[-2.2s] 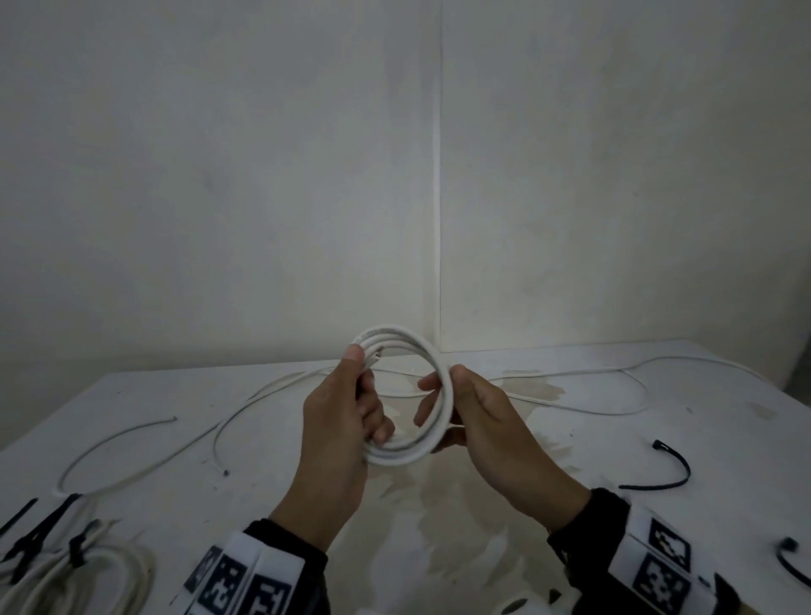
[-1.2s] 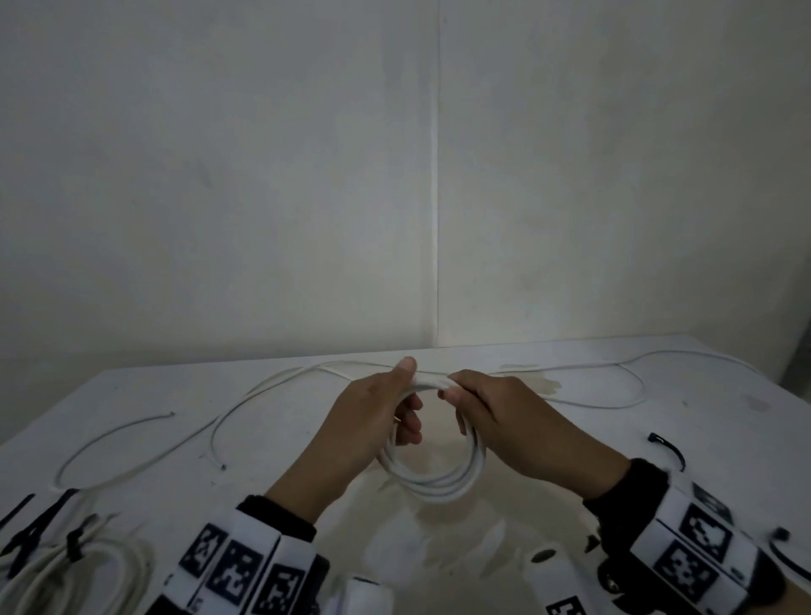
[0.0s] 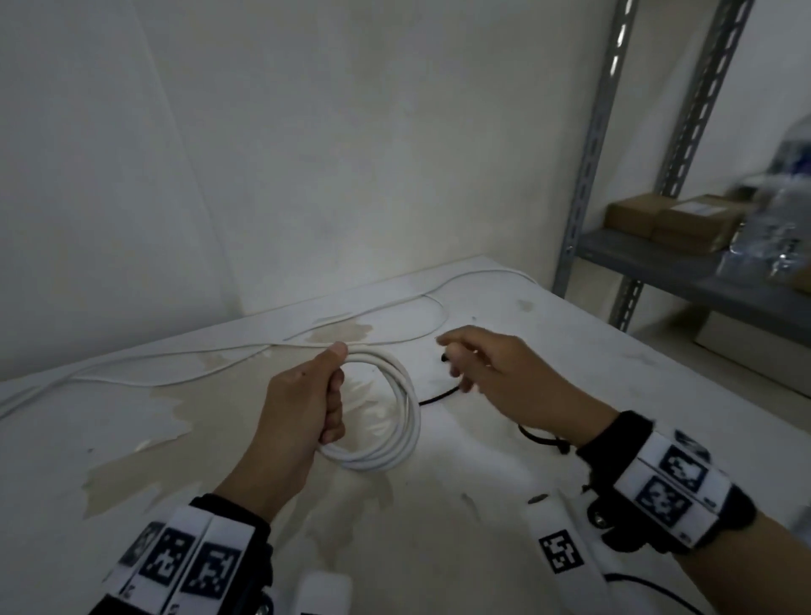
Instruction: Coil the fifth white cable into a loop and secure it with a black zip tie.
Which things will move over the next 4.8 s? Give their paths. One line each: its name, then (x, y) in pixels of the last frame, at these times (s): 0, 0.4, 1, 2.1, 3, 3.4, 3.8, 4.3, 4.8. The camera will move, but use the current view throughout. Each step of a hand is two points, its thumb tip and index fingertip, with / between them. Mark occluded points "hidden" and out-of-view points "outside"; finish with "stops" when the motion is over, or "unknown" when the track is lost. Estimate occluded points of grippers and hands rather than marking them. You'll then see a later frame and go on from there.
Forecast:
white cable (fifth coil): (370, 411) (395, 402) (366, 393) (122, 467) (114, 481) (120, 484) (112, 489) (104, 493) (59, 485)
black zip tie: (542, 440) (534, 438) (487, 355) (57, 482) outside outside outside outside outside
left hand: (344, 345)/(334, 388) (372, 342)/(366, 381) (337, 332)/(336, 374) (73, 407)/(101, 426) (6, 409)/(100, 411) (23, 405)/(113, 410) (1, 411)/(110, 409) (18, 406)/(95, 426) outside/(46, 416)
right hand: (446, 343)/(432, 342) (534, 449)/(541, 426) (477, 352)/(472, 359) (106, 432)/(149, 431) (68, 453)/(50, 480) (66, 449)/(59, 471) (66, 455)/(56, 482) (64, 453)/(60, 483) (26, 465)/(32, 481)

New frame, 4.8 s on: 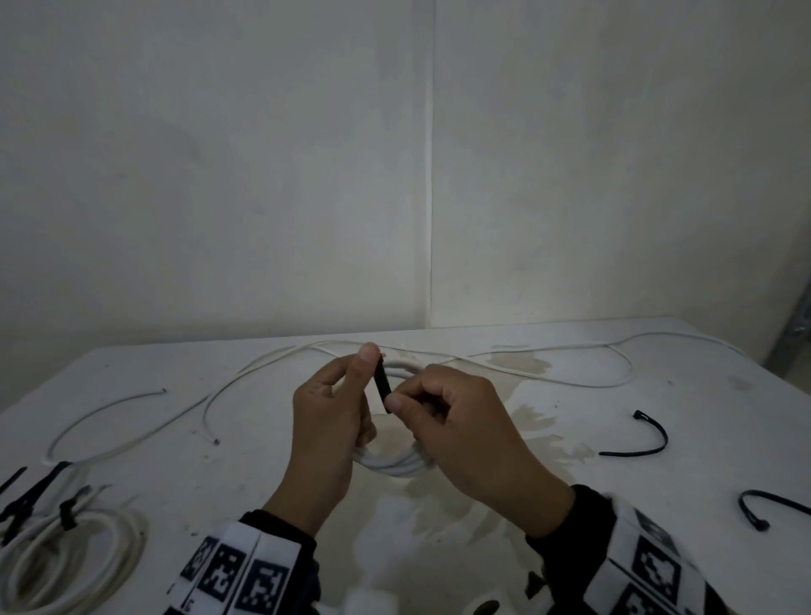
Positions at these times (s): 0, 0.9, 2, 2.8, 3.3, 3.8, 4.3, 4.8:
white cable (fifth coil): (395, 418) (410, 449) (419, 439) (415, 416) (402, 394) (393, 400) (331, 407) (251, 436)
black zip tie: (383, 382) (410, 384) (442, 325) (395, 328) (364, 316) (351, 327) (301, 335) (224, 362)
left hand: (369, 347)/(389, 369) (411, 381)/(414, 377) (423, 369)/(429, 385) (382, 333)/(405, 380) (352, 329)/(360, 386) (340, 338)/(368, 391) (294, 396)/(308, 393) (194, 430)/(215, 422)
right hand: (385, 398)/(386, 410) (407, 360)/(411, 388) (415, 340)/(424, 346) (428, 336)/(416, 370) (421, 331)/(409, 360) (416, 320)/(405, 372) (360, 349)/(353, 387) (280, 369)/(257, 399)

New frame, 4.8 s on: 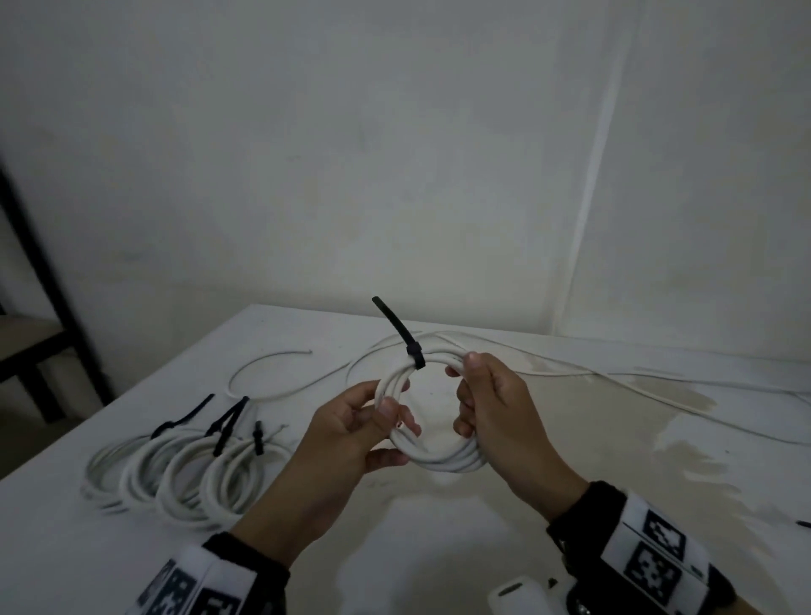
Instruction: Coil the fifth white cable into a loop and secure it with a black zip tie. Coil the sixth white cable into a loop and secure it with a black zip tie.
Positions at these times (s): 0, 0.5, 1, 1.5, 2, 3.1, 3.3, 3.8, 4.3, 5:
white cable (fifth coil): (433, 411) (360, 457) (291, 507) (312, 484) stops
black zip tie: (405, 336) (356, 371) (299, 423) (300, 431) stops
white cable (sixth coil): (589, 370) (589, 370) (589, 370) (589, 370) (589, 370) (502, 348) (508, 323) (503, 340) (496, 369) (526, 372)
left hand: (396, 394)/(411, 392) (333, 416)/(353, 426) (272, 449)/(281, 472) (286, 416)/(268, 427) (395, 362)/(384, 357) (372, 365)/(363, 359) (395, 341)/(402, 336) (433, 268)/(445, 272) (489, 294)/(516, 299) (558, 350)/(552, 380)
right hand: (467, 352)/(442, 377) (401, 389)/(382, 404) (366, 437)/(385, 404) (420, 419)/(439, 398) (478, 418)/(496, 391) (541, 363)/(530, 361) (548, 350)/(540, 348) (554, 335)/(532, 328) (543, 349)/(535, 352) (610, 307)/(598, 322)

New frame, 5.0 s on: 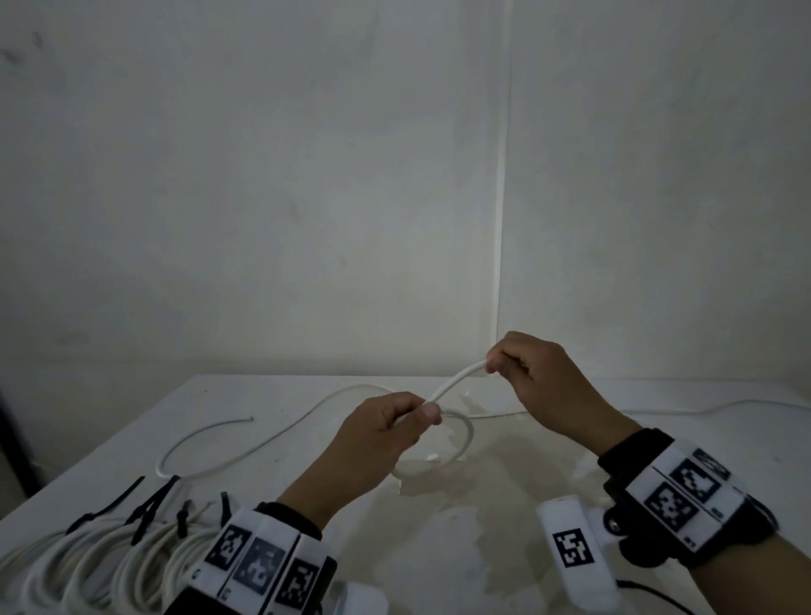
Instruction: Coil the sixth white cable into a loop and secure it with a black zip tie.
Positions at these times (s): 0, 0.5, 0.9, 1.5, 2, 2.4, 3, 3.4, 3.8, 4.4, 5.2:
white cable (sixth coil): (446, 418) (445, 443) (447, 435) (441, 430) (455, 435) (461, 437) (432, 419) (435, 420) (465, 454) (466, 436) (451, 426)
left hand: (440, 400)/(440, 428) (444, 395)/(451, 425) (437, 383)/(447, 411) (448, 378)/(441, 405) (407, 403)/(427, 416) (447, 416)/(455, 424) (426, 399)/(419, 412) (429, 391)/(423, 405) (455, 430)/(433, 459) (435, 408)/(458, 443) (429, 389)/(431, 429)
right hand: (492, 355)/(484, 369) (454, 394)/(442, 406) (468, 377)/(454, 401) (454, 379)/(449, 397) (471, 387)/(467, 403) (474, 383)/(474, 399) (466, 384)/(471, 403) (471, 380)/(477, 405) (475, 394)/(489, 415) (485, 388)/(494, 408) (469, 380)/(477, 384)

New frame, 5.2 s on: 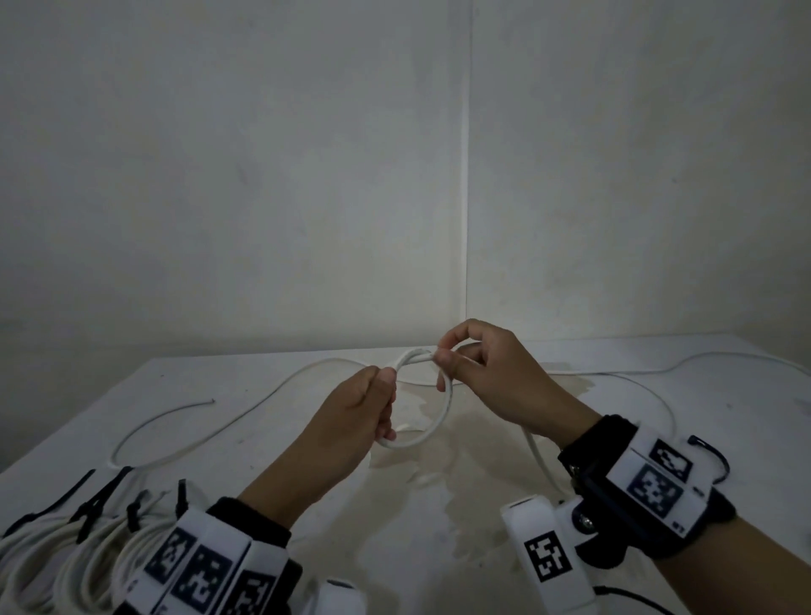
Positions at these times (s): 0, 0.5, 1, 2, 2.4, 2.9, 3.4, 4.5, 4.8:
white cable (sixth coil): (416, 397) (361, 367) (333, 366) (394, 423) (397, 423) (423, 399) (393, 392) (342, 373) (402, 415)
left hand: (388, 360)/(391, 402) (319, 341)/(313, 373) (280, 330)/(288, 366) (373, 368)/(378, 407) (391, 370)/(382, 410) (390, 357)/(400, 398) (354, 344)/(355, 381) (301, 327)/(330, 358) (377, 361)/(391, 406)
right hand: (431, 348)/(439, 352) (487, 330)/(482, 333) (425, 419)/(414, 417) (370, 379)/(386, 381) (392, 363)/(386, 380) (420, 340)/(425, 369) (432, 343)/(415, 359) (363, 454)/(363, 450) (392, 414)/(403, 405)

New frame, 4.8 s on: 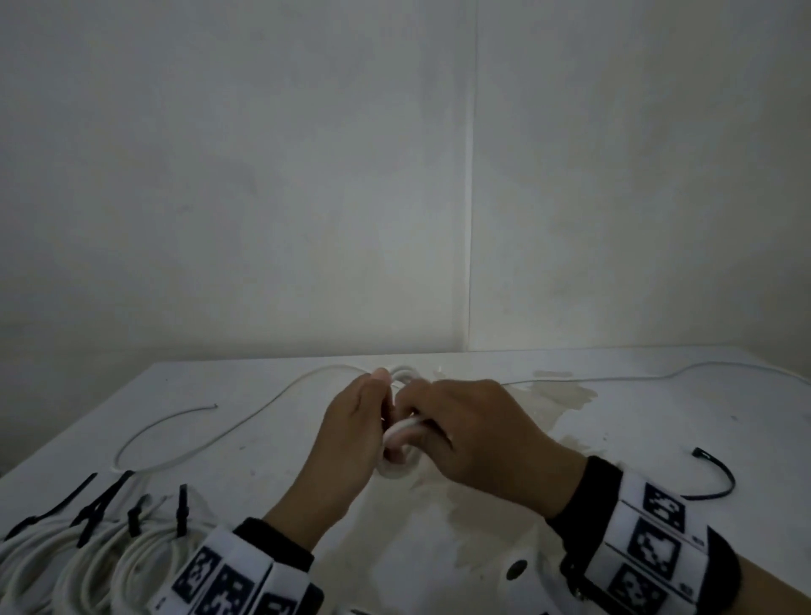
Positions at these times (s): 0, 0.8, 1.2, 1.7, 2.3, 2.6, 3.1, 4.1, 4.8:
white cable (sixth coil): (403, 422) (437, 436) (420, 394) (441, 439) (439, 439) (443, 442) (448, 442) (442, 421) (441, 427)
left hand: (379, 368)/(392, 413) (415, 375)/(413, 425) (370, 336)/(389, 389) (374, 407)/(417, 450) (405, 365)/(401, 426) (399, 382)/(425, 439) (415, 364)/(418, 419) (399, 354)/(410, 413) (397, 358)/(409, 413)
right hand: (393, 422)/(404, 413) (444, 361)/(443, 376) (451, 346)/(436, 376) (436, 390)/(455, 414) (444, 369)/(451, 418) (438, 378)/(442, 400) (458, 363)/(439, 378) (451, 396)/(439, 411) (460, 387)/(443, 413)

